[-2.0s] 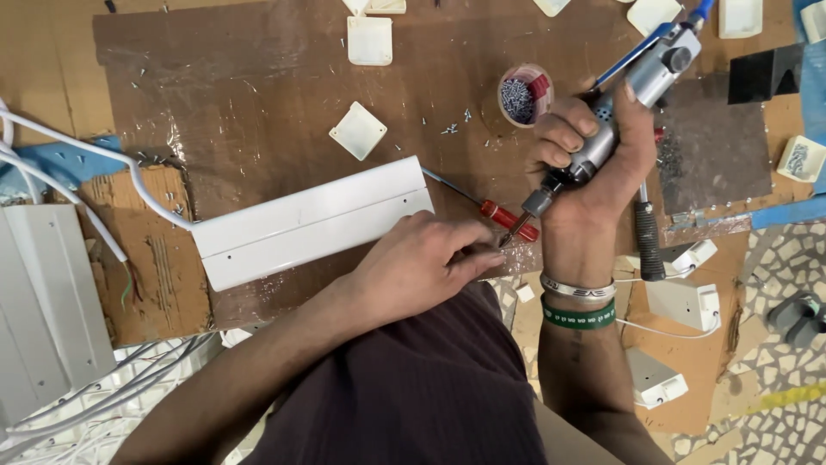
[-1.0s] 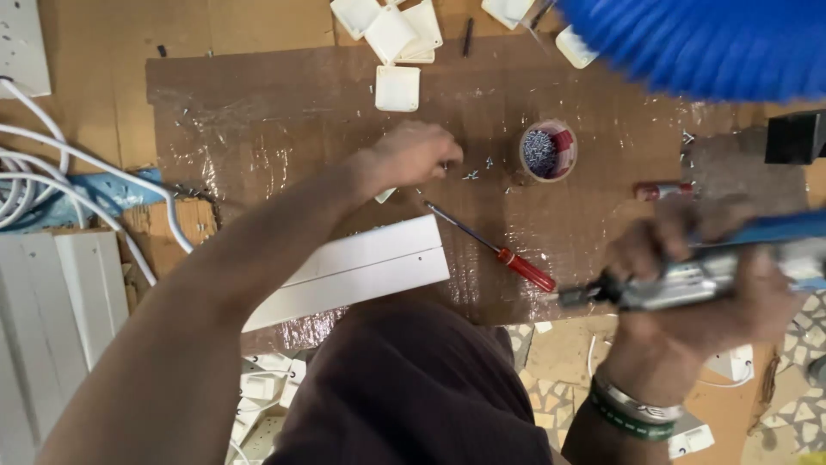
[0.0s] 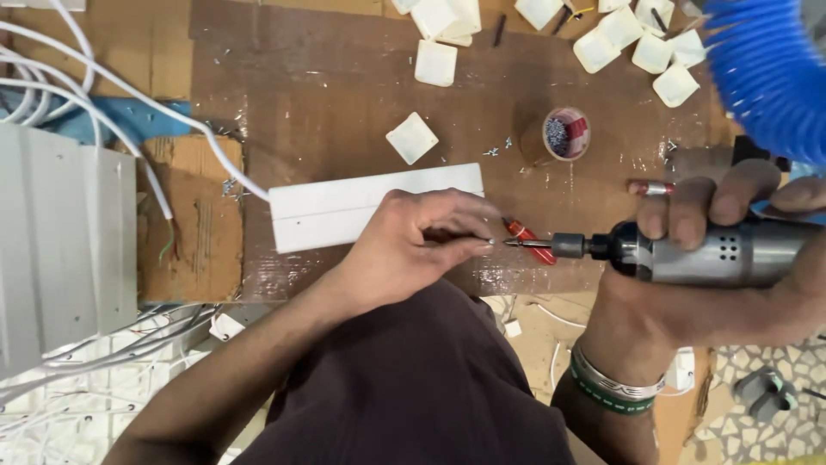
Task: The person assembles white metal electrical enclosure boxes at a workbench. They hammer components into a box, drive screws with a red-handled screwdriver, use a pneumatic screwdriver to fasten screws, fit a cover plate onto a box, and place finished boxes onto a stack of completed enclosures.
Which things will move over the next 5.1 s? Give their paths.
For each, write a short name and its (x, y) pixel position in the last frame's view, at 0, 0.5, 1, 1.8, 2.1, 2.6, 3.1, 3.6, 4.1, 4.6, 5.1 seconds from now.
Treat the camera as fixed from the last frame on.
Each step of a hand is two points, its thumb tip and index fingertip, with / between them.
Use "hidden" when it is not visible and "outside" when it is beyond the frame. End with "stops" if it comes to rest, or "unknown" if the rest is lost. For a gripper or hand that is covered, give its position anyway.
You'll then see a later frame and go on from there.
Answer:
silver pneumatic screwdriver with blue coiled hose: (716, 253) (689, 254) (681, 247) (652, 261) (595, 228) (583, 217) (561, 221) (558, 233) stops
white metal enclosure box with cable: (374, 207) (374, 207) (374, 207) (374, 207) (372, 224) (374, 225) stops
dark metal screwdriver bit: (528, 243) (506, 250) (502, 252) (466, 241) (467, 206) (464, 201) (453, 195) (452, 196) stops
small silver screw: (492, 242) (481, 249) (471, 252) (449, 240) hidden hidden hidden hidden hidden hidden hidden
left hand: (482, 250)/(495, 213) (471, 254)/(486, 219) (461, 259)/(486, 228) (465, 259)/(477, 211) (466, 224)/(471, 158) (464, 220)/(464, 152) (463, 220)/(463, 158) (465, 221)/(462, 154) (468, 221)/(459, 148) stops
right hand: (750, 233)/(695, 225) (773, 235)/(698, 222) (782, 230)/(701, 216) (611, 241)/(612, 214) (547, 201)/(566, 185) (540, 199)/(556, 179) (515, 210)/(534, 184) (486, 207)/(517, 191) (486, 201)/(521, 180) (487, 196)/(521, 185) (494, 197)/(526, 186)

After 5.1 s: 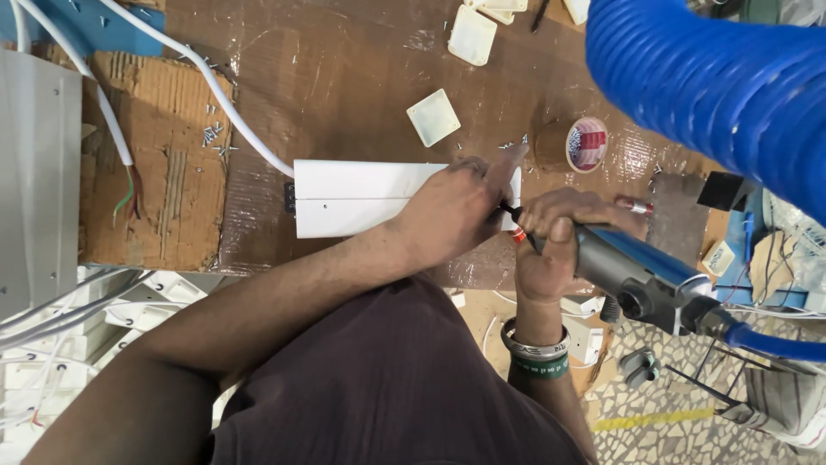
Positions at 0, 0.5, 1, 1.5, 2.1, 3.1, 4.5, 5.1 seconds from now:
silver pneumatic screwdriver with blue coiled hose: (617, 267) (617, 267) (627, 263) (626, 263) (620, 271) (706, 304) (615, 245) (572, 241)
white metal enclosure box with cable: (405, 199) (404, 199) (402, 198) (401, 197) (396, 197) (414, 195) (556, 268) (556, 268)
dark metal screwdriver bit: (506, 207) (504, 206) (502, 207) (501, 206) (498, 212) (565, 270) (549, 318) (563, 313)
left hand: (496, 221)/(512, 140) (496, 219)/(510, 138) (492, 224)/(512, 133) (493, 222)/(510, 136) (490, 221)/(511, 137) (496, 223)/(497, 160) (634, 253)/(621, 237) (605, 274)/(573, 252)
right hand: (558, 217)/(590, 213) (556, 216)/(588, 209) (566, 216)/(600, 200) (563, 212)/(593, 210) (561, 224)/(597, 216) (691, 277)/(700, 270) (597, 252)/(587, 228) (545, 256)/(555, 252)

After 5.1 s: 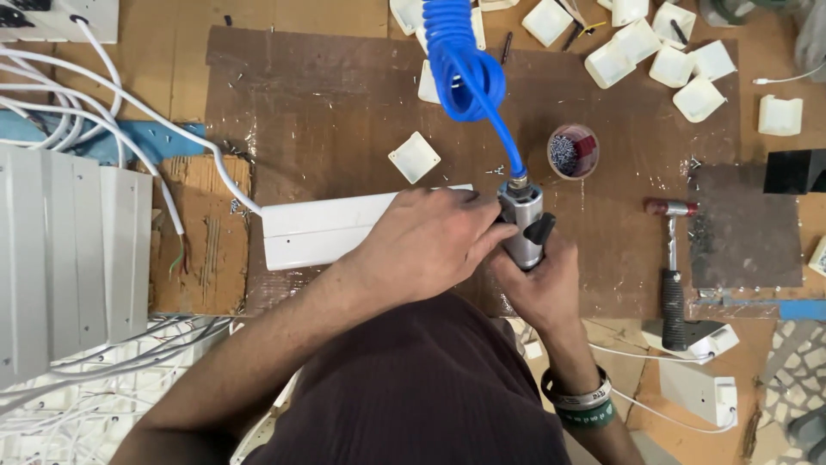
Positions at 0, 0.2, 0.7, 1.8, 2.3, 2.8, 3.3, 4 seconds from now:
silver pneumatic screwdriver with blue coiled hose: (521, 226) (527, 218) (622, 216) (457, 211) (427, 224) (415, 220) (392, 225) (344, 199)
dark metal screwdriver bit: (524, 300) (531, 299) (549, 295) (534, 98) (492, 110) (457, 98) (413, 117) (449, 87)
left hand: (508, 237)/(479, 227) (507, 238)/(484, 217) (450, 243)/(438, 220) (452, 281)/(455, 186) (439, 166)/(466, 189) (429, 126)/(467, 134) (405, 136)/(424, 158) (355, 119)/(378, 142)
right hand: (498, 247)/(509, 242) (499, 245)/(505, 236) (572, 215)/(578, 216) (552, 178)/(613, 122) (476, 160)/(440, 142) (468, 117)/(445, 103) (422, 106)/(406, 114) (447, 64)/(449, 82)

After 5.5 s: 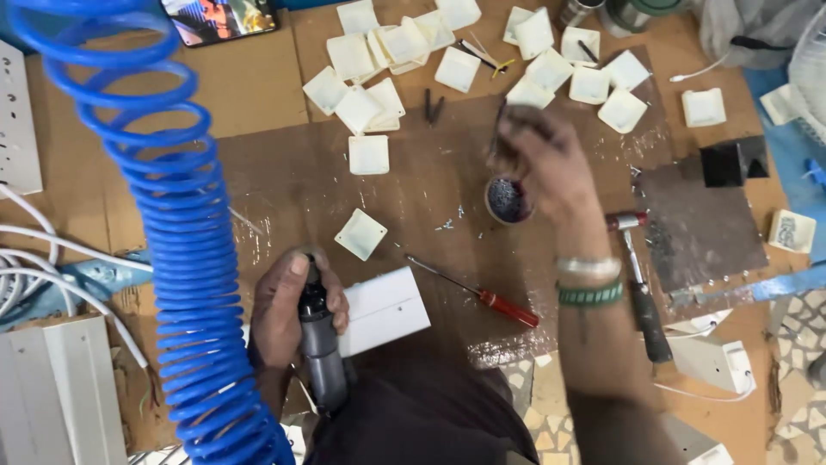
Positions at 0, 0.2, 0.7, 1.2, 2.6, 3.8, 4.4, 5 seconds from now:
silver pneumatic screwdriver with blue coiled hose: (320, 338) (327, 350) (339, 362) (339, 366) (340, 361) (335, 362) (328, 373) (335, 353)
dark double-ended screwdriver bit: (497, 130) (505, 188) (522, 225) (525, 230) (513, 234) (342, 243) (344, 259) (331, 235)
left hand: (294, 261)/(325, 267) (307, 270)/(334, 275) (322, 277)/(348, 284) (323, 279)/(350, 287) (319, 280)/(348, 287) (330, 282)/(358, 290) (333, 294)/(359, 304) (325, 257)/(356, 269)
right hand: (508, 127)/(500, 119) (517, 191)/(507, 179) (541, 232)/(529, 220) (545, 237)/(538, 227) (529, 244)/(516, 227) (343, 248)/(334, 221) (345, 265)/(334, 252) (364, 292)/(362, 241)

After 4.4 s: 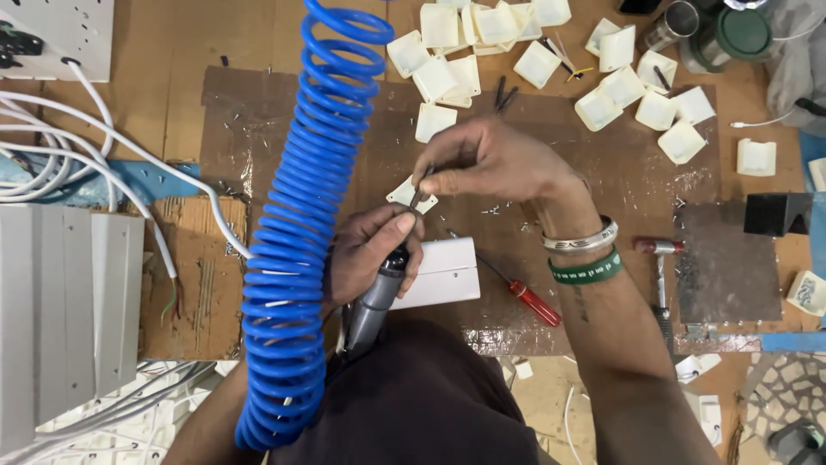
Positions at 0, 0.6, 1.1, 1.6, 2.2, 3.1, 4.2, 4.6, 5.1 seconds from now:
silver pneumatic screwdriver with blue coiled hose: (379, 292) (388, 277) (554, 319) (655, 283) (686, 244) (624, 277) (571, 291) (573, 270) (590, 243)
dark double-ended screwdriver bit: (421, 189) (411, 166) (441, 220) (474, 279) (584, 235) (520, 295) (432, 305) (436, 295) (445, 269)
small silver screw: hidden hidden hidden hidden hidden hidden (425, 302) (416, 299) (396, 290)
left hand: (405, 217)/(422, 236) (406, 180)/(427, 203) (496, 223)/(503, 242) (530, 276)/(560, 278) (472, 382)/(513, 367) (264, 231)/(269, 232) (406, 306)/(425, 300) (402, 309)/(417, 305) (378, 302)/(400, 275)
right hand: (429, 190)/(417, 178) (444, 218)/(459, 166) (506, 333)/(567, 274) (696, 302)/(688, 254) (684, 242)/(690, 243) (582, 267)/(622, 249) (553, 319)/(561, 261) (633, 248)/(563, 240) (638, 205)/(583, 206)

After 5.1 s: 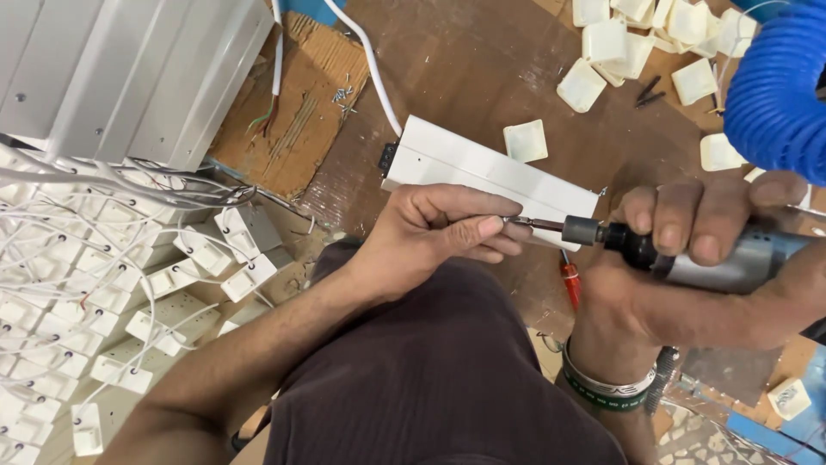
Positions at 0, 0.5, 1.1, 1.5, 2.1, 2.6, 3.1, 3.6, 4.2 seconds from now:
silver pneumatic screwdriver with blue coiled hose: (723, 258) (704, 245) (564, 296) (537, 252) (518, 253) (525, 244) (503, 246) (490, 245) (491, 239)
white metal enclosure box with cable: (490, 181) (490, 181) (490, 181) (434, 207) (453, 185) (442, 175) (437, 174) stops
dark double-ended screwdriver bit: (539, 223) (524, 216) (402, 250) (409, 214) (405, 193) (407, 188) (403, 191) stops
small silver screw: (507, 220) (494, 212) (401, 245) hidden hidden hidden hidden hidden hidden
left hand: (486, 223)/(513, 207) (473, 220)/(495, 204) (398, 258)/(407, 187) (421, 221)/(423, 154) (421, 222)/(426, 147) (421, 212)/(420, 137) (423, 209)/(413, 132) stops
right hand: (799, 244)/(746, 222) (771, 246)/(711, 213) (526, 277)/(513, 234) (487, 222)/(500, 195) (457, 203)/(487, 181) (470, 214)/(498, 191) (464, 232)/(486, 204) (447, 234)/(471, 215) (454, 217)/(475, 191)

